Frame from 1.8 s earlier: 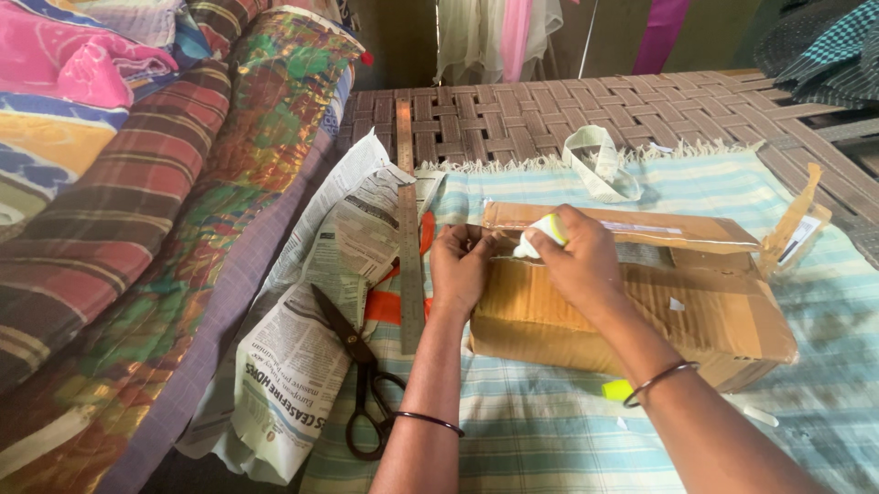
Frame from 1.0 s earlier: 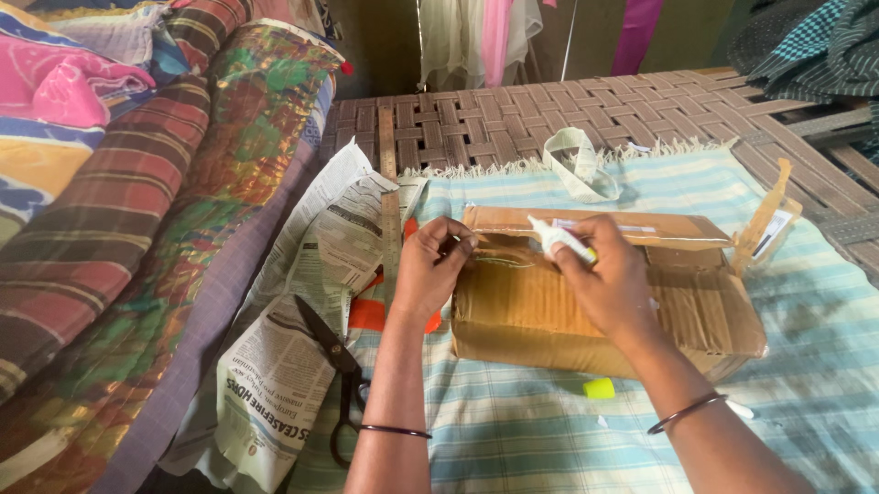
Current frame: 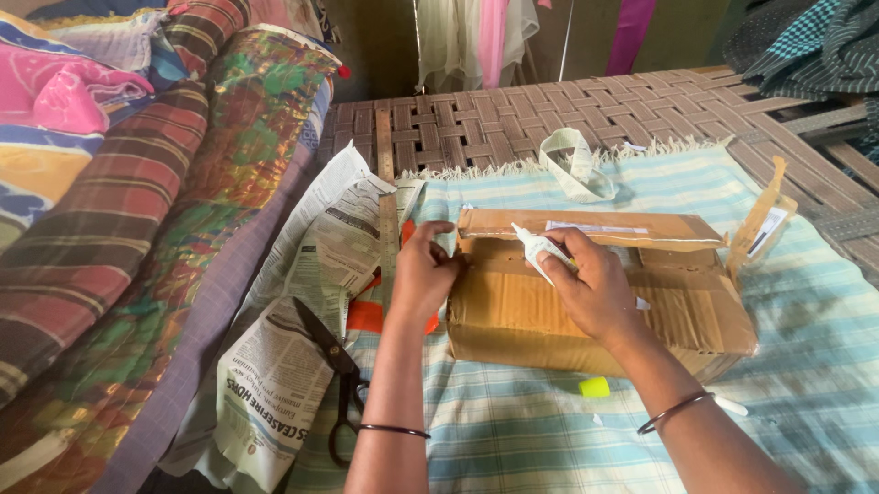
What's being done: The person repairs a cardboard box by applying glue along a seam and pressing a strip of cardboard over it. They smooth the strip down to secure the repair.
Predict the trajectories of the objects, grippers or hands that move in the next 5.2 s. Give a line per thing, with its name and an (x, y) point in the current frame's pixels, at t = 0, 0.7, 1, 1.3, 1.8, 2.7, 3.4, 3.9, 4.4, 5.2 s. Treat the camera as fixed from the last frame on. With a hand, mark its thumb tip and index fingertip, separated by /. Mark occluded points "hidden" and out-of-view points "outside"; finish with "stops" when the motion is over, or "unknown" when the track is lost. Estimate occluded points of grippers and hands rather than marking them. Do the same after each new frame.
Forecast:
small white glue bottle: (543, 252) (556, 245) (550, 238) (511, 230) (497, 234) (593, 240) (687, 241) (744, 241) (742, 245) (716, 239)
brown cardboard box: (599, 295) (599, 295) (603, 291) (601, 291) (599, 293) (583, 290) stops
left hand: (464, 263)/(451, 230) (457, 256)/(441, 222) (476, 262)/(455, 230) (469, 258)/(459, 226) (464, 258)/(458, 228) (453, 260)/(447, 232) (445, 258)/(438, 230) (448, 257)/(448, 201) (450, 262)/(472, 241) (447, 260)/(472, 241)
right hand: (541, 256)/(543, 240) (547, 254)/(547, 235) (539, 233)/(550, 242) (500, 225)/(517, 229) (485, 233)/(507, 232) (577, 239)/(593, 240) (671, 241)/(688, 247) (725, 237)/(729, 239) (725, 239)/(733, 248) (720, 243)/(710, 239)

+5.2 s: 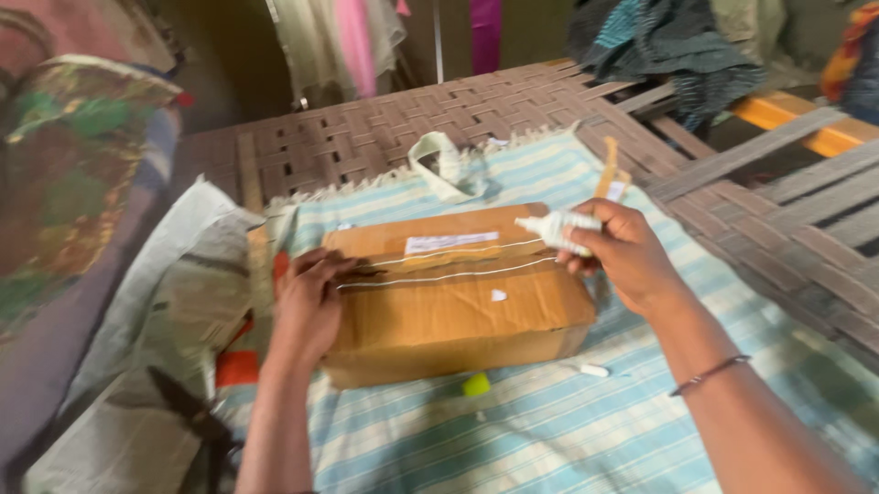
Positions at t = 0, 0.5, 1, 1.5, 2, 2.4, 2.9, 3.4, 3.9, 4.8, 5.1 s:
small white glue bottle: (563, 229) (438, 397) (450, 426) (450, 426) (450, 426) (438, 367) (456, 313) (462, 314) (470, 304) (469, 297) (481, 298)
lime green bottle cap: (475, 384) (475, 387) (476, 390) (432, 337) (405, 287) (405, 280) (405, 279) (423, 285) (427, 277) stops
left hand: (326, 287)/(351, 262) (342, 283)/(359, 260) (341, 283)/(359, 258) (380, 270)/(375, 244) (420, 296)/(415, 275) (409, 282)/(419, 268) (396, 271)/(412, 260) (421, 283)/(430, 264) (425, 272)/(430, 254) (422, 267)/(429, 249) (429, 276)/(433, 253)
right hand: (569, 232)/(562, 229) (437, 399)/(440, 377) (493, 385)/(479, 385) (443, 348)/(433, 321) (450, 406)/(449, 365) (454, 405)/(445, 351) (460, 340)/(459, 286) (466, 337)/(462, 284) (469, 324)/(468, 282) (465, 331)/(489, 271) (491, 281)/(475, 263)

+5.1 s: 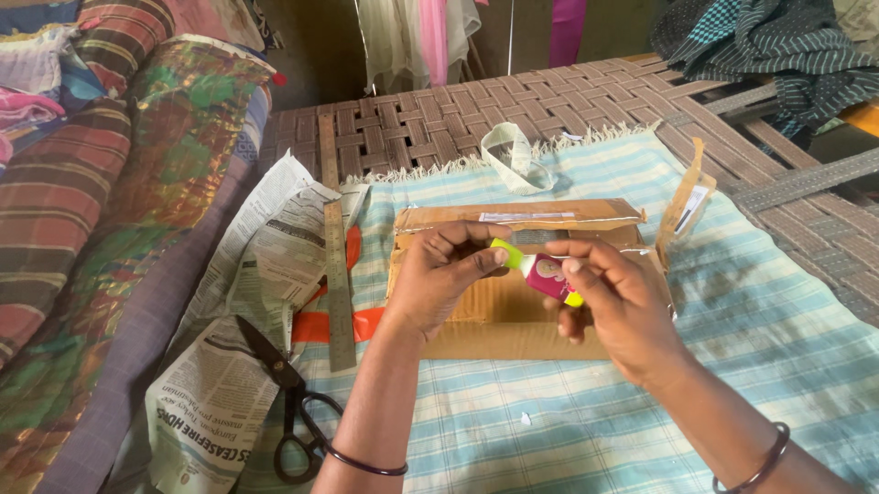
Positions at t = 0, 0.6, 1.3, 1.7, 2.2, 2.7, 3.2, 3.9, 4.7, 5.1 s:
small white glue bottle: (552, 279) (548, 271) (542, 274) (514, 306) (487, 386) (491, 408) stops
lime green bottle cap: (507, 254) (505, 260) (500, 258) (485, 281) (459, 360) (445, 368) (430, 377) stops
brown strip with white label: (687, 203) (687, 203) (687, 203) (687, 203) (687, 203) (687, 203) (687, 203) (682, 191) (584, 190) (526, 191)
left hand: (499, 254)/(504, 233) (503, 239)/(496, 265) (505, 233)/(488, 267) (493, 238)/(476, 259) (502, 263)/(487, 257) (513, 281)/(502, 262) (660, 316)/(654, 281) (633, 247)/(633, 193) (487, 201)/(503, 191) (459, 195)/(485, 190)
right hand: (562, 264)/(544, 246) (547, 289)/(545, 256) (543, 298)/(548, 255) (527, 313)/(518, 307) (493, 389)/(524, 394) (620, 234)/(609, 226) (681, 245)/(675, 236) (728, 154)/(722, 163) (713, 170)/(709, 151) (663, 201)/(647, 181)

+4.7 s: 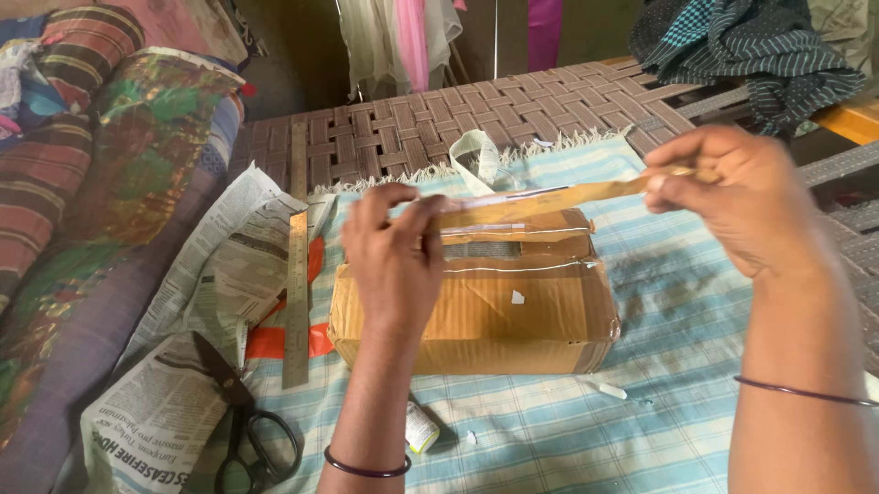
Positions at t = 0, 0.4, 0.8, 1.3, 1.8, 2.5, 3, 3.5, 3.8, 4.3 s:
brown strip with white label: (529, 202) (477, 202) (455, 224) (434, 209) (445, 155) (456, 150) (449, 158) (497, 155) (531, 154) (473, 221)
left hand: (431, 214)/(444, 203) (404, 208)/(434, 202) (501, 225)/(511, 208) (512, 233)/(518, 226) (522, 247)/(514, 216) (521, 259)/(519, 216) (503, 240)/(494, 202) (527, 263)/(532, 228) (525, 277)/(529, 237) (503, 292)/(507, 253)
right hand: (656, 181)/(652, 161) (611, 212)/(594, 192) (567, 231)/(554, 224) (521, 245)/(518, 241) (525, 213)/(523, 219) (542, 241)/(542, 215) (543, 229)/(546, 207) (551, 257)/(558, 227) (550, 263)/(558, 228) (525, 289)/(533, 242)

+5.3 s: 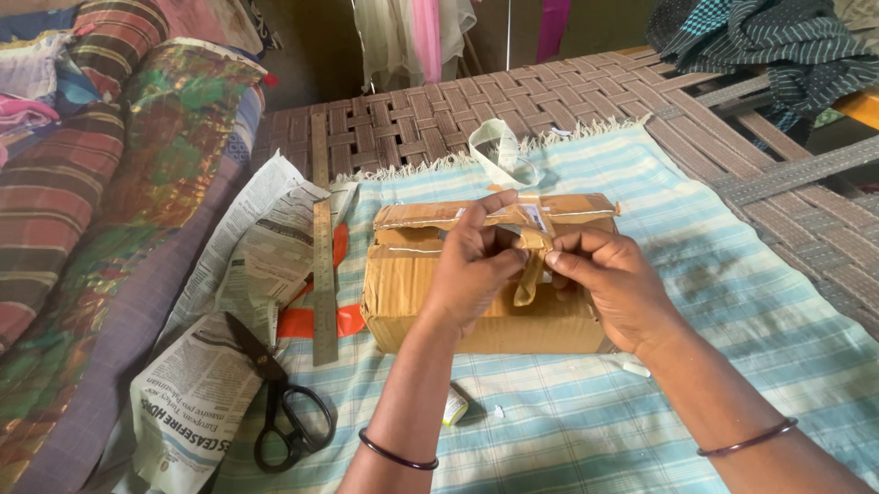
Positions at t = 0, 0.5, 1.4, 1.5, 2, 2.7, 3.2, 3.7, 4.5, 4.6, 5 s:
brown strip with white label: (530, 220) (527, 205) (531, 219) (554, 212) (546, 213) (547, 213) (543, 214) (528, 220) (533, 225) (533, 221) (536, 215)
left hand: (523, 255)/(514, 197) (528, 241)/(524, 216) (520, 246)/(520, 253) (502, 237)/(506, 241) (555, 249)/(558, 245) (500, 242)/(506, 247) (550, 244)/(550, 245) (535, 267)/(524, 263) (538, 264)/(535, 237) (533, 267)/(529, 238) (546, 239)/(551, 233)
right hand: (555, 258)/(548, 252) (583, 244)/(583, 243) (596, 235)/(588, 241) (626, 208)/(618, 214) (577, 246)/(574, 241) (594, 237)/(587, 233) (571, 254)/(569, 239) (567, 257)/(567, 238) (563, 273)/(549, 262) (564, 273)/(550, 258) (567, 277)/(559, 263)

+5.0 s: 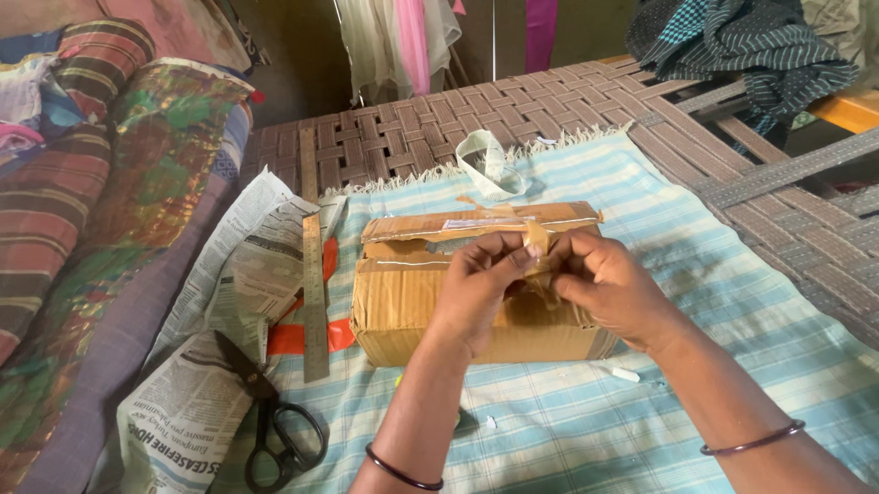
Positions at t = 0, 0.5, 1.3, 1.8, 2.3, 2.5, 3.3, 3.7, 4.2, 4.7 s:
brown strip with white label: (522, 228) (489, 209) (469, 224) (455, 273) (465, 288) (480, 280) (570, 354) (553, 340) (534, 341) (535, 330)
left hand: (532, 252)/(537, 246) (519, 243)/(502, 231) (535, 245)/(534, 241) (540, 283)/(523, 203) (532, 282)/(511, 211) (544, 279)/(518, 209) (526, 292)/(517, 205) (528, 274)/(524, 217) (522, 282)/(530, 228) (508, 272)/(531, 252)
right hand: (554, 288)/(547, 274) (569, 272)/(565, 264) (556, 273)/(552, 269) (558, 269)/(554, 263) (567, 263)/(563, 259) (567, 255)/(563, 253) (565, 282)/(562, 256) (555, 277)/(550, 244) (557, 285)/(548, 247) (554, 279)/(545, 243)

